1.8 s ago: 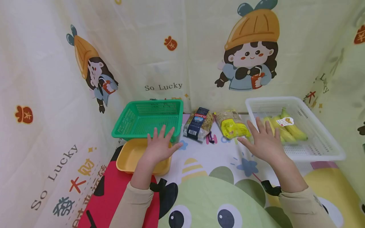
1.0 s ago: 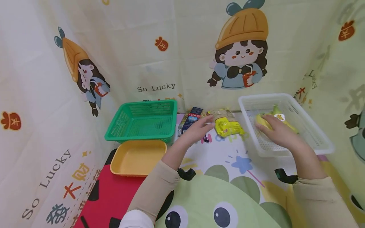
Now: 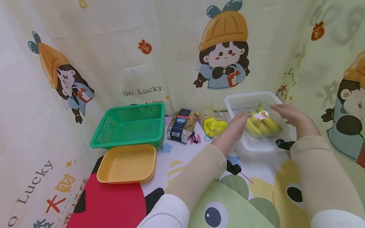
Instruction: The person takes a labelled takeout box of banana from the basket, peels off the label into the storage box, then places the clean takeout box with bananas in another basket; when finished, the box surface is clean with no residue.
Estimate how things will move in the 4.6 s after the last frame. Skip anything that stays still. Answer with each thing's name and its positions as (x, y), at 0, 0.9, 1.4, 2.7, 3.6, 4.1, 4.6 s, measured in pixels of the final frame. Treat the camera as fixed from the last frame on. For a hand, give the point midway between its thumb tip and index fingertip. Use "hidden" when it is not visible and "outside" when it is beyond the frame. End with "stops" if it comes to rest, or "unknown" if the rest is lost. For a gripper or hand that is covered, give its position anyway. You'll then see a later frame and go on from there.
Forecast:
clear plastic box of bananas: (262, 124) (261, 123) (262, 116) (223, 114) (201, 131) (193, 128) (194, 129)
white banana label sticker: (261, 116) (260, 116) (261, 109) (225, 108) (202, 126) (195, 122) (195, 124)
left hand: (249, 112) (258, 122) (255, 117) (190, 114) (178, 114) (168, 118) (166, 121)
right hand: (275, 105) (275, 113) (277, 104) (240, 102) (213, 115) (217, 110) (213, 113)

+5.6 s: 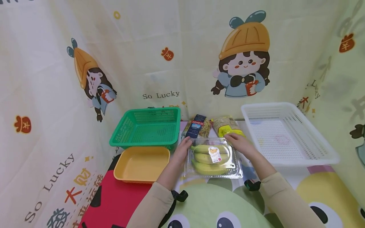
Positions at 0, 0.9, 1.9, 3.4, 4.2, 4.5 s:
right hand: (225, 137) (227, 136) (212, 147) stops

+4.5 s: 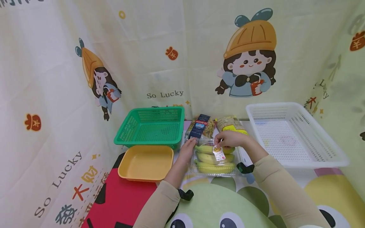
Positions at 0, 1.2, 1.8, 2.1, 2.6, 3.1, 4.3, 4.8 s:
white banana label sticker: (219, 153) (220, 143) (220, 134) (219, 133) (221, 133) (217, 136) (213, 131) (191, 134)
left hand: (196, 139) (196, 139) (193, 139) (189, 146) (137, 144) (125, 151) (128, 155) (127, 154)
right hand: (217, 148) (220, 141) (219, 135) (219, 134) (223, 134) (220, 136) (215, 132) (192, 134)

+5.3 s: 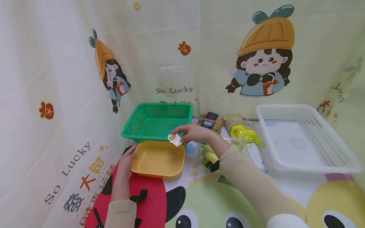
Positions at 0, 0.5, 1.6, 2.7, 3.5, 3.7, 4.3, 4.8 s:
white banana label sticker: (175, 139) (154, 149) (152, 157) (154, 159) stops
right hand: (175, 138) (154, 149) (151, 157) (154, 158) (154, 155) (154, 155) (187, 138) (234, 135)

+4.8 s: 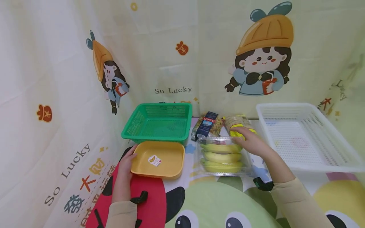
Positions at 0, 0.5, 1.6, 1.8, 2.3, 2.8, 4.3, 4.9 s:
clear plastic box of bananas: (222, 156) (222, 156) (223, 157) (223, 157) (223, 158) (222, 157) (192, 124) (178, 120)
left hand: (135, 149) (132, 150) (187, 148) (195, 147) (197, 144) (196, 142) (166, 114) (155, 110)
right hand: (232, 135) (242, 144) (243, 144) (243, 144) (243, 145) (242, 146) (212, 114) (199, 110)

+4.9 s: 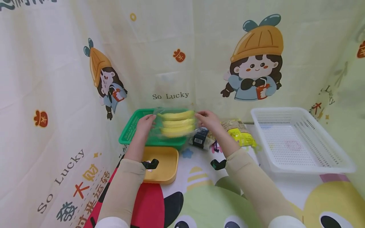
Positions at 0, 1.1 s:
clear plastic box of bananas: (176, 124) (162, 126)
left hand: (153, 115) (138, 117)
right hand: (196, 114) (179, 116)

